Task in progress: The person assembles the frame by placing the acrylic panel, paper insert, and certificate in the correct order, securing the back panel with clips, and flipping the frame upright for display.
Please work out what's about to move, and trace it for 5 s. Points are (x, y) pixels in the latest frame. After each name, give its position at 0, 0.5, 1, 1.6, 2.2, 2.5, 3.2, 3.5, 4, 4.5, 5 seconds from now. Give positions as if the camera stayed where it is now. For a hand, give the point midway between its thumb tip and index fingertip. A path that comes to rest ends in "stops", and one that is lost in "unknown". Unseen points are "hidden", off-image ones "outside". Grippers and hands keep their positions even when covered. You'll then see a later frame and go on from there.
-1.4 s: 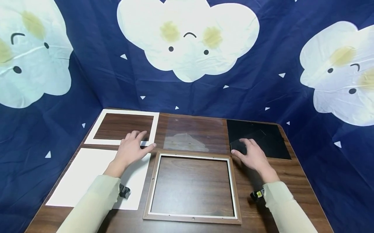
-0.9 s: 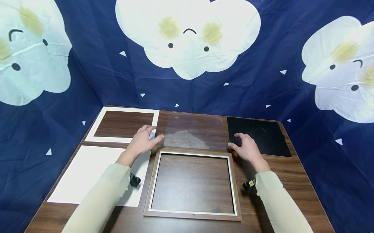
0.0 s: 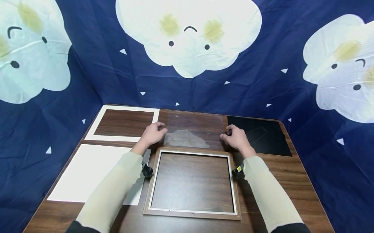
clear acrylic panel: (195, 129) (194, 129) (194, 129) (195, 129) (195, 129) (195, 129) (196, 129) (196, 128) (198, 128) (200, 132) (199, 136)
right hand: (220, 132) (217, 132) (216, 131) (217, 130) (220, 128) (220, 129) (221, 128) (221, 129) (224, 131) (227, 134) (229, 139)

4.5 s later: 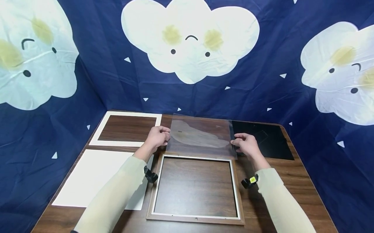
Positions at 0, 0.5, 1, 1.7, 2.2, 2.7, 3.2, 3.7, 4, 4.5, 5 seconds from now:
clear acrylic panel: (202, 137) (201, 140) (200, 147) (199, 157) (199, 167) (197, 175) (197, 183) stops
left hand: (164, 134) (163, 138) (160, 144) (158, 155) (156, 164) (154, 170) (154, 175) (154, 177) (155, 177) (153, 171) (154, 170)
right hand: (229, 138) (230, 143) (231, 150) (232, 163) (233, 171) (230, 174) (230, 179) (231, 181) (229, 181) (231, 177) (231, 175)

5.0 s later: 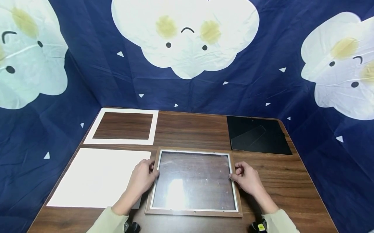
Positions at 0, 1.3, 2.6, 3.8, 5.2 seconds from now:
clear acrylic panel: (195, 180) (191, 163) (196, 157) stops
wooden picture frame: (195, 181) (194, 164) (194, 160) stops
left hand: (151, 168) (153, 154) (148, 147) (121, 132) (92, 131)
right hand: (229, 171) (225, 157) (215, 146) (174, 127) (147, 125)

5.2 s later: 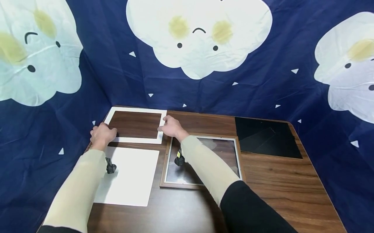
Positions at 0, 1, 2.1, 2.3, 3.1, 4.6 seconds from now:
white mat border insert: (133, 125) (132, 125) (132, 123) (132, 124) (136, 125) (156, 133)
left hand: (103, 128) (96, 128) (92, 126) (92, 126) (93, 126) (114, 136)
right hand: (155, 124) (154, 124) (155, 124) (156, 124) (161, 127) (185, 134)

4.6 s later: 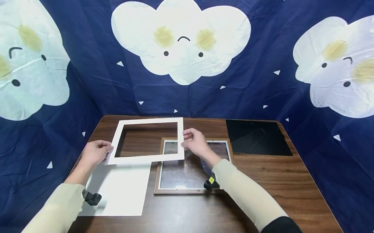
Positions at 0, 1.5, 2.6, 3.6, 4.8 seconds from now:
white mat border insert: (148, 140) (180, 155) (195, 160) (199, 162) (197, 163)
left hand: (105, 146) (139, 156) (156, 159) (159, 162) (156, 159)
right hand: (177, 139) (208, 152) (225, 157) (227, 158) (225, 161)

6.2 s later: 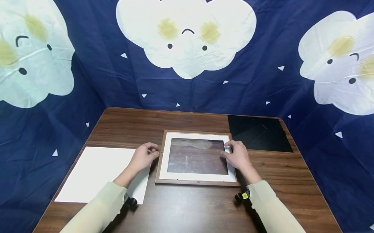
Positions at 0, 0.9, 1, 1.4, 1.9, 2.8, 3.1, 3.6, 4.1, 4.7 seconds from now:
left hand: (152, 150) (123, 147) (120, 147) (105, 146) (94, 148) (83, 155) (82, 157) (78, 159) (66, 154) (61, 154)
right hand: (219, 150) (183, 146) (178, 147) (166, 150) (152, 153) (135, 164) (135, 165) (132, 166) (133, 165) (136, 161)

